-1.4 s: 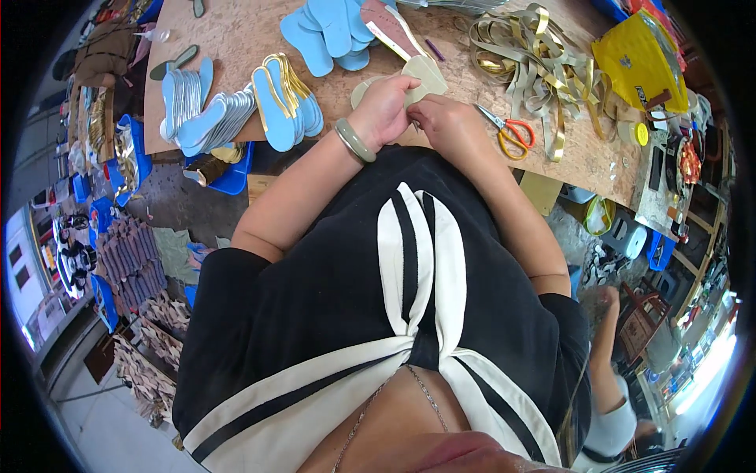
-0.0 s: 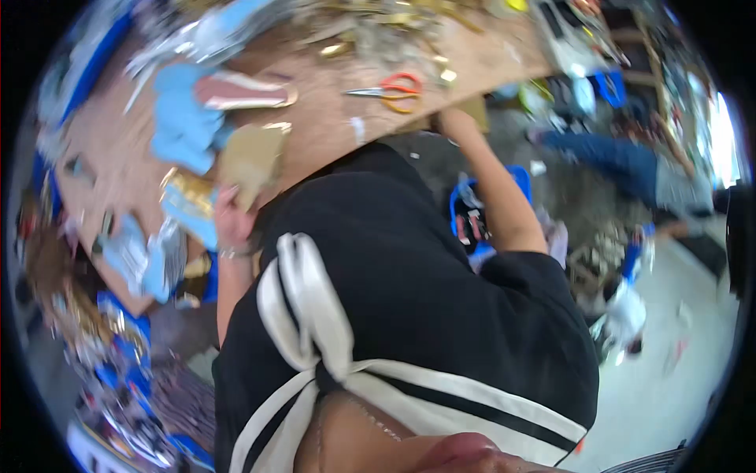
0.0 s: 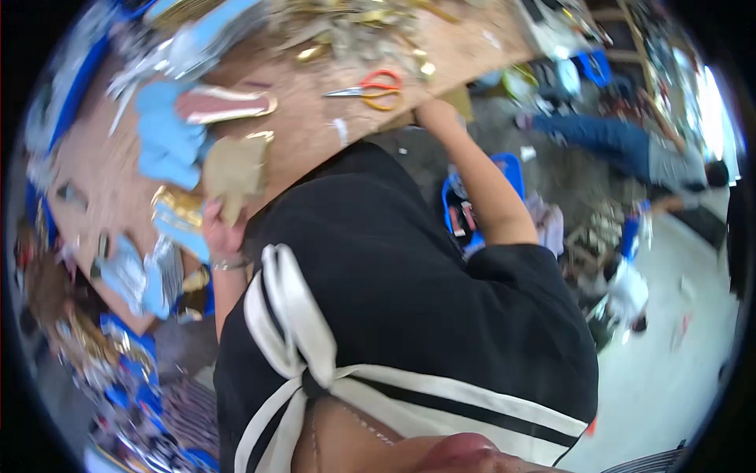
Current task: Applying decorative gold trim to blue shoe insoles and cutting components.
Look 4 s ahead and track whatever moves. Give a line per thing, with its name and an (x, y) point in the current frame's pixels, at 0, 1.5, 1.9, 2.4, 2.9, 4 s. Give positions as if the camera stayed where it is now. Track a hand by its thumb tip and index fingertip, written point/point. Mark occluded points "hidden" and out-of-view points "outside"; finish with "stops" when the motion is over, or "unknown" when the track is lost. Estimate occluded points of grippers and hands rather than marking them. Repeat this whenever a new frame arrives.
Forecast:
blue insole with reddish-brown underside: (224, 104) (236, 113) (245, 108) (240, 110) hidden (236, 119)
gold half-round toe piece: (233, 173) (175, 160) (158, 118) (151, 123) hidden (149, 129)
gold trim strip: (274, 103) (294, 142) (306, 138) (306, 139) hidden (299, 144)
left hand: (219, 207)/(224, 182) (159, 160)/(165, 133) (159, 154)/(170, 122) (154, 160)/(164, 129) unknown
right hand: (421, 112)/(423, 111) (263, 165)/(249, 99) (274, 157)/(260, 94) (272, 159)/(258, 95) unknown

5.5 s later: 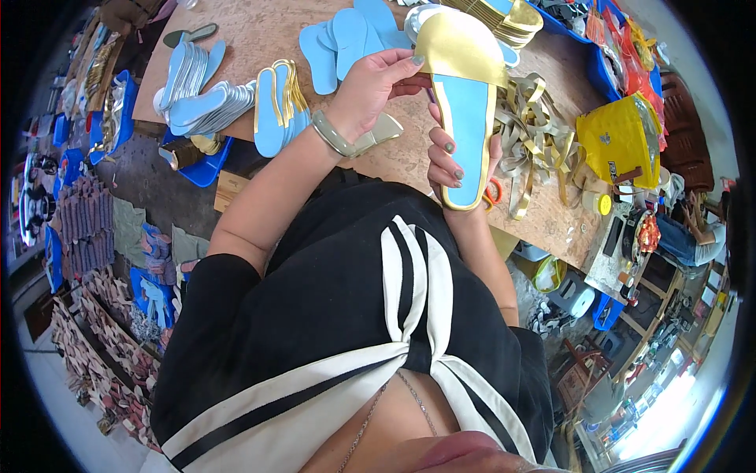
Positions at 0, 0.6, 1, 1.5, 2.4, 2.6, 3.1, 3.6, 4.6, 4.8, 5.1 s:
blue insole with reddish-brown underside: (464, 124) (452, 125) (452, 124) (462, 125) (590, 147) (608, 167) (616, 197) (620, 191) (483, 138) (471, 141) (461, 143)
gold half-round toe piece: (459, 46) (450, 48) (448, 46) (457, 47) (631, 114) (649, 140) (657, 170) (658, 150) (484, 66) (460, 68) (449, 71)
gold trim strip: (461, 208) (442, 211) (447, 214) (454, 213) (530, 185) (550, 196) (559, 227) (565, 235) (503, 215) (494, 218) (488, 220)
left hand: (415, 59)/(427, 59) (421, 68)/(421, 67) (422, 72)/(423, 65) (423, 79)/(433, 69) (413, 146)/(424, 135) (425, 154)/(437, 145) (457, 184)/(467, 175) (482, 168)/(486, 147) (432, 88)/(469, 86) (408, 70)/(462, 73) (401, 77)/(453, 80)
right hand: (509, 138)/(431, 110) (491, 144)/(416, 114) (493, 142)/(417, 114) (500, 141)/(427, 110) (596, 179)/(575, 130) (617, 199)/(600, 145) (623, 234)/(614, 183) (630, 230)/(607, 178) (474, 197)/(519, 160) (466, 201)/(509, 161) (460, 203)/(501, 161)

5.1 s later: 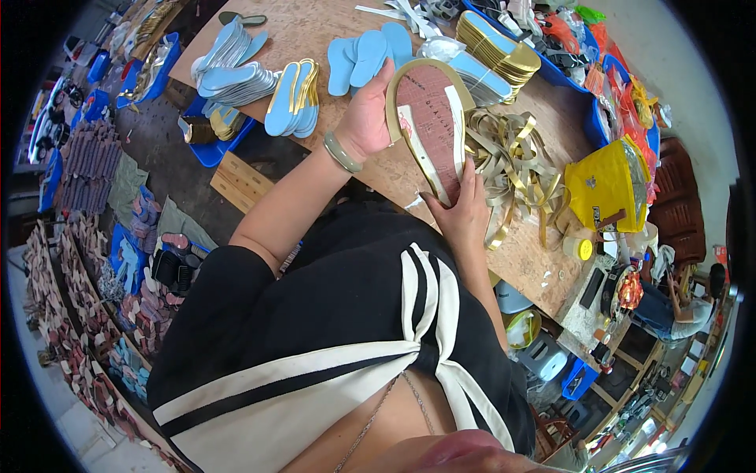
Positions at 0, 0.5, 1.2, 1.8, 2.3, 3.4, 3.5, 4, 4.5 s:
blue insole with reddish-brown underside: (432, 130) (445, 134) (479, 168) (508, 183) (467, 157) (483, 184) (477, 183) (455, 174) (453, 177)
gold half-round toe piece: (425, 61) (446, 71) (434, 115) (417, 136) (417, 136) (417, 136) (417, 136) hidden hidden
gold trim strip: (450, 207) (446, 206) (456, 244) (471, 244) (412, 224) (417, 242) (416, 240) (410, 188) (506, 142)
left hand: (387, 62)/(429, 71) (407, 81)/(444, 86) (411, 99)/(431, 102) (460, 142)/(465, 147) (474, 154)/(474, 139) (491, 180)/(491, 164) (492, 173)/(492, 163) (471, 154)/(477, 162) (483, 156)/(486, 141)
right hand: (428, 197)/(471, 159) (427, 190)/(480, 157) (492, 205)/(460, 177) (502, 210)/(484, 193) (500, 182)/(510, 171) (499, 209)/(514, 209) (484, 219)/(494, 217) (532, 213)/(549, 196) (492, 169)/(482, 160)

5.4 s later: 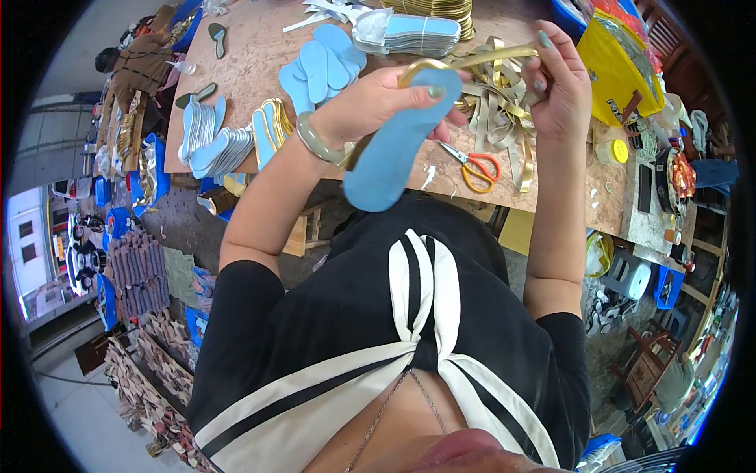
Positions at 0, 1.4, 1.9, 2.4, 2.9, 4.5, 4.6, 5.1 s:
blue insole with reddish-brown underside: (399, 140) (398, 65) (422, 71) (368, 74) (375, 82) (404, 141) (406, 142) (421, 145)
gold trim strip: (455, 63) (459, 109) (470, 112) (450, 108) (439, 93) (492, 94) (497, 93) (475, 70)
left hand: (440, 96)/(460, 93) (416, 68)/(434, 66) (447, 88)/(464, 68) (388, 74)/(424, 44) (448, 101)/(437, 72) (446, 132)/(434, 114) (446, 133)/(437, 113) (452, 125)/(450, 112)
right hand: (544, 44)/(536, 28) (486, 109)/(481, 94) (481, 110)/(466, 91) (461, 119)/(458, 105) (454, 118)/(451, 105) (526, 72)/(519, 45) (531, 71)/(527, 46) (520, 82)/(529, 63)

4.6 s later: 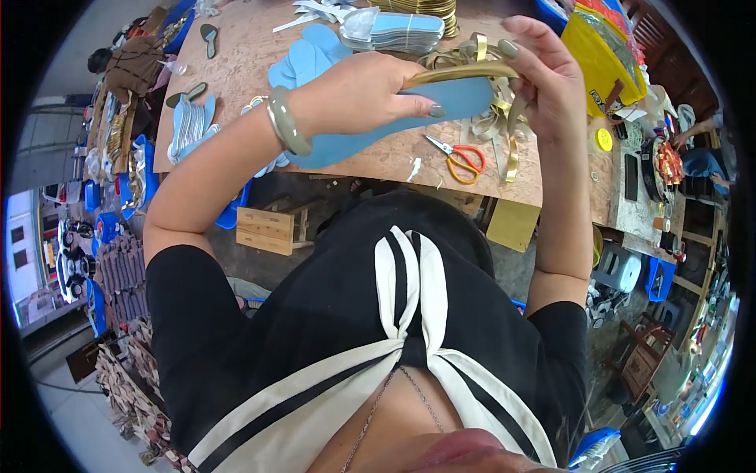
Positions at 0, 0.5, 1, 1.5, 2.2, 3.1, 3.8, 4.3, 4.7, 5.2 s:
blue insole with reddish-brown underside: (390, 121) (403, 120) (403, 94) (416, 92) (423, 93) (371, 131) (400, 104) (397, 92) (282, 110) (260, 115)
gold trim strip: (475, 71) (454, 48) (414, 1) (427, 15) (468, 97) (461, 98) (441, 31) (461, 59) (351, 94) outside
left hand: (428, 109)/(419, 94) (432, 99)/(432, 90) (408, 55)/(421, 59) (431, 61)/(443, 57) (425, 97)/(433, 75) (419, 121)/(417, 121) (433, 79)/(445, 77) (416, 92)/(416, 75) (259, 71)/(269, 76) (258, 86)/(281, 92)
right hand: (506, 49)/(502, 27) (495, 56)/(503, 39) (463, 32)/(457, 20) (469, 57)/(460, 47) (500, 91)/(496, 74) (493, 85)/(479, 65) (490, 66)/(484, 52) (502, 33)/(493, 16) (408, 91)/(405, 88) outside

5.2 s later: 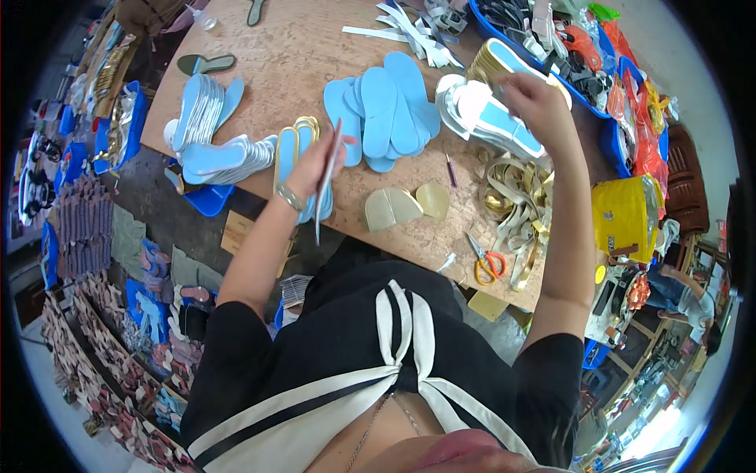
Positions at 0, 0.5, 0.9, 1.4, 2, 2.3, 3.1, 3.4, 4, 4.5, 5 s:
blue insole with reddish-brown underside: (328, 177) (325, 191) (347, 185) (396, 135) (376, 193) (473, 186) (505, 278) stops
gold trim strip: (496, 89) (456, 44) (430, 21) hidden hidden hidden hidden hidden hidden hidden hidden
gold trim strip: hidden hidden hidden hidden hidden hidden (592, 192) (614, 246) (554, 305) (554, 296) (536, 282)
left hand: (330, 126)/(354, 144) (331, 151)/(350, 163) (357, 146)/(366, 155) (426, 101)/(415, 101) (377, 149)/(377, 143) (440, 196)/(452, 180) (503, 247)/(508, 236) (601, 259)/(613, 246) (526, 290)/(562, 286) (535, 315)/(561, 285) (538, 280)/(540, 275)
right hand: (504, 90)/(500, 88) (441, 12)/(433, 1) (468, 103)/(462, 92) (517, 247)/(517, 240) (458, 259)/(458, 254) (497, 247)/(497, 241) (637, 196)/(639, 189) (633, 248)/(632, 241) (548, 301)/(550, 276) (541, 281)/(541, 270) (528, 289)/(532, 270)

